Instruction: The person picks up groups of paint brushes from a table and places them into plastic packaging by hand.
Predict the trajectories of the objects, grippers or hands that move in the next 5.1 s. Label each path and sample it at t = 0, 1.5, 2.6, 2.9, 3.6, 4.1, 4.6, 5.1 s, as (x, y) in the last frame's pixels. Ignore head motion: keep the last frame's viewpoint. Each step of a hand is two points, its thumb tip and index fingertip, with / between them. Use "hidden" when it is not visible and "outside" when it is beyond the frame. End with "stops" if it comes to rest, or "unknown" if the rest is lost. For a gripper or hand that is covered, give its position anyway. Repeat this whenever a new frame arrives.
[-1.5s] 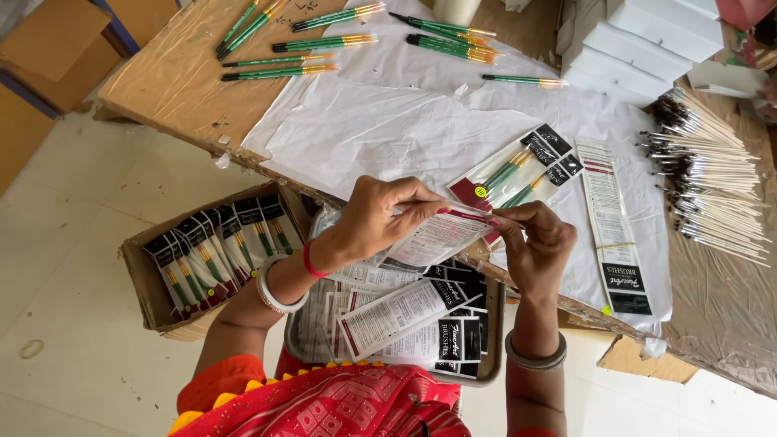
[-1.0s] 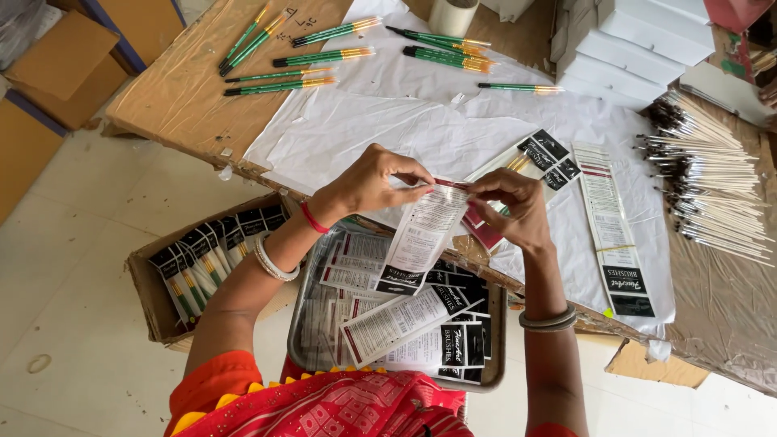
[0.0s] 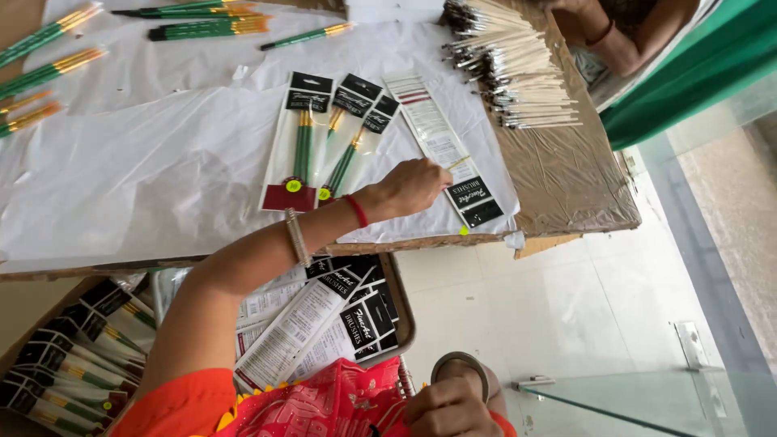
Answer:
stack of empty plastic sleeves: (443, 152) (461, 246) (188, 268) (198, 266) (119, 323) (100, 323) (82, 318) (177, 220)
bunch of green paint brushes: (18, 115) (18, 115) (18, 115) (18, 115) (18, 115) (23, 133) (53, 106) (210, 129)
right hand: outside (446, 273)/(448, 221) (261, 284)/(255, 246) (241, 216)/(270, 242) (38, 129)/(14, 115) (35, 146)/(10, 128) (90, 99)/(38, 81) (223, 150)/(219, 148)

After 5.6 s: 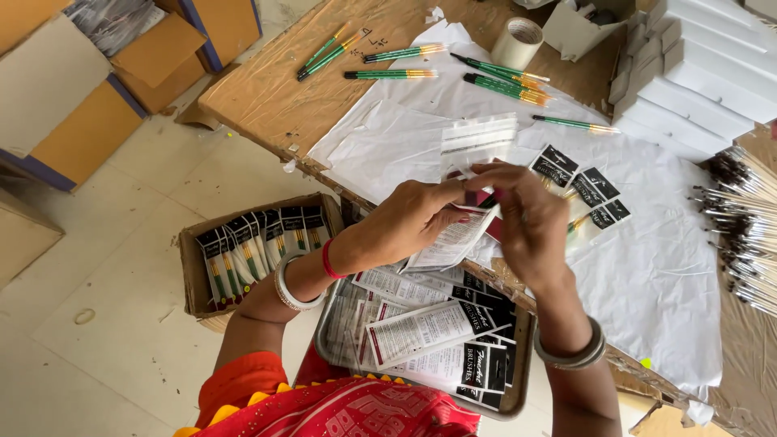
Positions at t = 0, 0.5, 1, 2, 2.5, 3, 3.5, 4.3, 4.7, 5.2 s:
stack of empty plastic sleeves: (467, 182) (497, 189) (450, 198) (451, 198) (443, 190) (421, 192) (396, 184) (432, 224) (424, 230) (422, 230)
plastic brush sleeve: (452, 239) (467, 250) (454, 277) (455, 245) (449, 271) (439, 249) (636, 242) (571, 208) stops
bunch of green paint brushes: (483, 203) hidden hidden hidden hidden hidden (637, 204) (557, 208) stops
bunch of green paint brushes: (390, 74) (390, 74) (390, 74) (390, 74) (390, 74) (390, 74) (390, 74) (390, 74) (390, 74) (391, 50)
left hand: (465, 214)/(471, 197) (470, 216)/(480, 183) (454, 219)/(471, 212) (455, 227)/(469, 210) (455, 218)/(460, 207) (449, 196)/(448, 188) (416, 188)/(418, 155) (431, 225)/(435, 208) (416, 200)/(421, 186) (414, 198)/(421, 185)
right hand: (515, 170)/(508, 167) (468, 259)/(466, 247) (476, 258)/(463, 261) (628, 269)/(616, 247) (509, 223)/(509, 219) (495, 205)/(495, 195) (618, 249)/(624, 238) (465, 153)/(451, 173) (402, 88)/(394, 81) (403, 74)/(399, 63)

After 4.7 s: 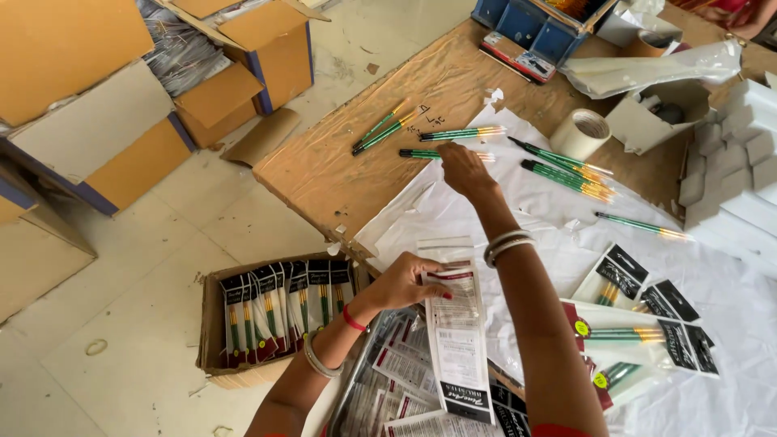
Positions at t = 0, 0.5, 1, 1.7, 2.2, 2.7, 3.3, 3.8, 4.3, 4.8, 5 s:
stack of empty plastic sleeves: (456, 334) (454, 333) (465, 332) (479, 358) (504, 320) (520, 336) (502, 343) (499, 339) (503, 349) (521, 362) (507, 362)
plastic brush sleeve: hidden hidden (461, 327) (475, 335) (481, 337) (486, 361) (450, 368) (456, 361) (493, 358) (511, 370) (500, 363)
bunch of green paint brushes: (439, 154) (443, 137) (616, 274) (551, 389) (528, 351) hidden hidden hidden hidden hidden hidden
left hand: (451, 298)/(457, 281) (449, 295)/(457, 280) (458, 312)/(471, 287) (490, 350)/(497, 336) (496, 363)/(489, 354) (498, 366)/(502, 343) (512, 374)/(523, 354) (495, 380)/(506, 364) (501, 379)/(518, 358) (508, 405)/(538, 385) (501, 392)/(529, 374)
right hand: (445, 163)/(438, 154) (449, 151)/(447, 141) (579, 262)/(575, 254) (556, 333)/(539, 322) (518, 388)/(569, 345) (484, 382)/(482, 371) (497, 375)/(484, 362) (520, 379)/(502, 365) (567, 401)/(573, 394) (585, 403)/(589, 388) outside/(763, 435)

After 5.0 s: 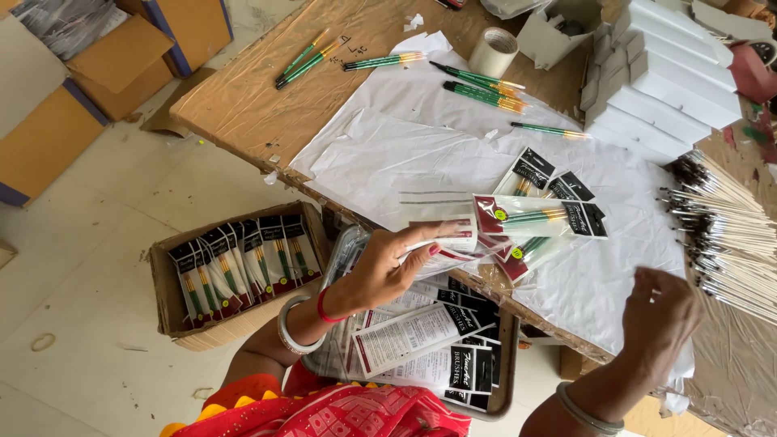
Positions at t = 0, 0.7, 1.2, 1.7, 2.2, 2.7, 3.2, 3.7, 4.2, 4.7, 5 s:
stack of empty plastic sleeves: (439, 225) (419, 230) (399, 221) (412, 211) (431, 245) (403, 231) (394, 211) (409, 228) (394, 227) (406, 223) (417, 228)
plastic brush sleeve: (447, 255) (438, 277) (425, 257) (586, 226) (559, 224) stops
bunch of green paint brushes: hidden hidden hidden (596, 221) (552, 223) stops
bunch of green paint brushes: (382, 61) (382, 61) (382, 61) (382, 61) (382, 61) (382, 61) (388, 61) (429, 85) (462, 160) (489, 181) (511, 188)
left hand: (438, 250)/(458, 229) (442, 221)/(452, 214) (434, 205)/(431, 197) (427, 217)/(432, 187) (436, 253)/(444, 227) (387, 178)/(381, 174) (386, 177)/(384, 174) (384, 169)/(380, 163) (387, 187)/(387, 176) (403, 240)/(422, 210) (410, 248)/(423, 235)
right hand: (646, 264)/(645, 257) (495, 228)/(495, 228) (479, 214)/(480, 206) (563, 257)/(569, 238) (463, 198)/(455, 214) (408, 90)/(401, 87) (386, 71)/(383, 64) (426, 116)/(422, 105) (437, 193)/(432, 179) (453, 208)/(448, 196) (461, 205)/(463, 191)

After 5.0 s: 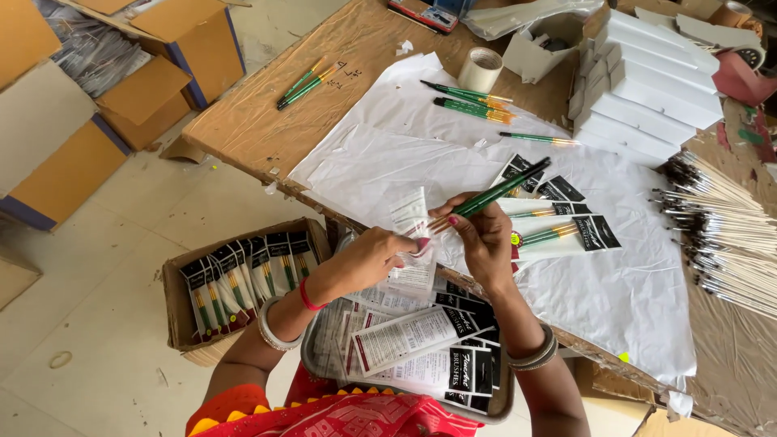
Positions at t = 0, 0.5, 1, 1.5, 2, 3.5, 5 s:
stack of empty plastic sleeves: (410, 243) (421, 239) (415, 211) (429, 236) (415, 270) (458, 258) (433, 228)
plastic brush sleeve: (410, 257) (423, 262) (421, 264) (443, 275) (437, 305) (450, 304) (447, 291)
bunch of green paint brushes: (488, 195) (477, 201) (436, 219) hidden hidden hidden hidden
left hand: (403, 264)/(416, 250) (427, 257)/(426, 244) (427, 237)/(424, 225) (444, 268)/(437, 263) (422, 260)/(441, 247) (458, 291)/(477, 265) (450, 247)/(448, 239)
right hand: (451, 218)/(452, 203) (474, 186)/(485, 153) (456, 248)/(471, 220) (432, 288)/(438, 266) (444, 305)/(433, 308) (467, 286)/(485, 272) (490, 259)/(489, 250)

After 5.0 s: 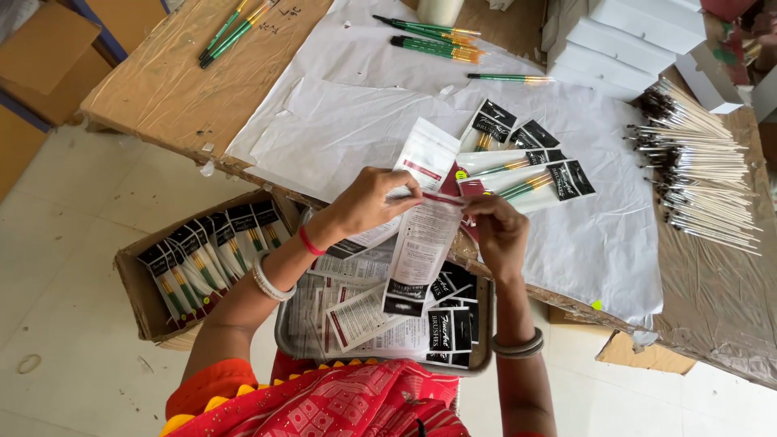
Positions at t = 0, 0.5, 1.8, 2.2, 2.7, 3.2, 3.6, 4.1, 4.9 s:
stack of empty plastic sleeves: (401, 188) (364, 226) (360, 189) (348, 182) (361, 190) (404, 208) (388, 233) (397, 227) hidden
plastic brush sleeve: (421, 252) (637, 202) hidden hidden (535, 185) stops
plastic brush sleeve: hidden hidden hidden hidden (364, 195) (411, 220) (401, 235) (442, 236) (432, 220)
bunch of green paint brushes: hidden (657, 177) hidden hidden (529, 186) stops
bunch of green paint brushes: (233, 32) (233, 32) (254, 37) (240, 11) (434, 64) (458, 148) (413, 197) hidden hidden
left hand: (421, 207)/(418, 200) (382, 214)/(387, 183) (339, 152)/(337, 147) (332, 149)/(332, 146) (345, 161)/(340, 148) (410, 216)/(417, 196) (415, 214)/(411, 201) (400, 200)/(390, 142) (421, 198)/(425, 176)
right hand: (464, 215)/(461, 207) (577, 243)/(584, 220) (272, 44)/(254, 34) (258, 20)/(246, 11) (424, 96)/(416, 91) (458, 143)/(466, 112) (464, 224)/(454, 195) (457, 237)/(451, 227) (434, 273)/(438, 254)

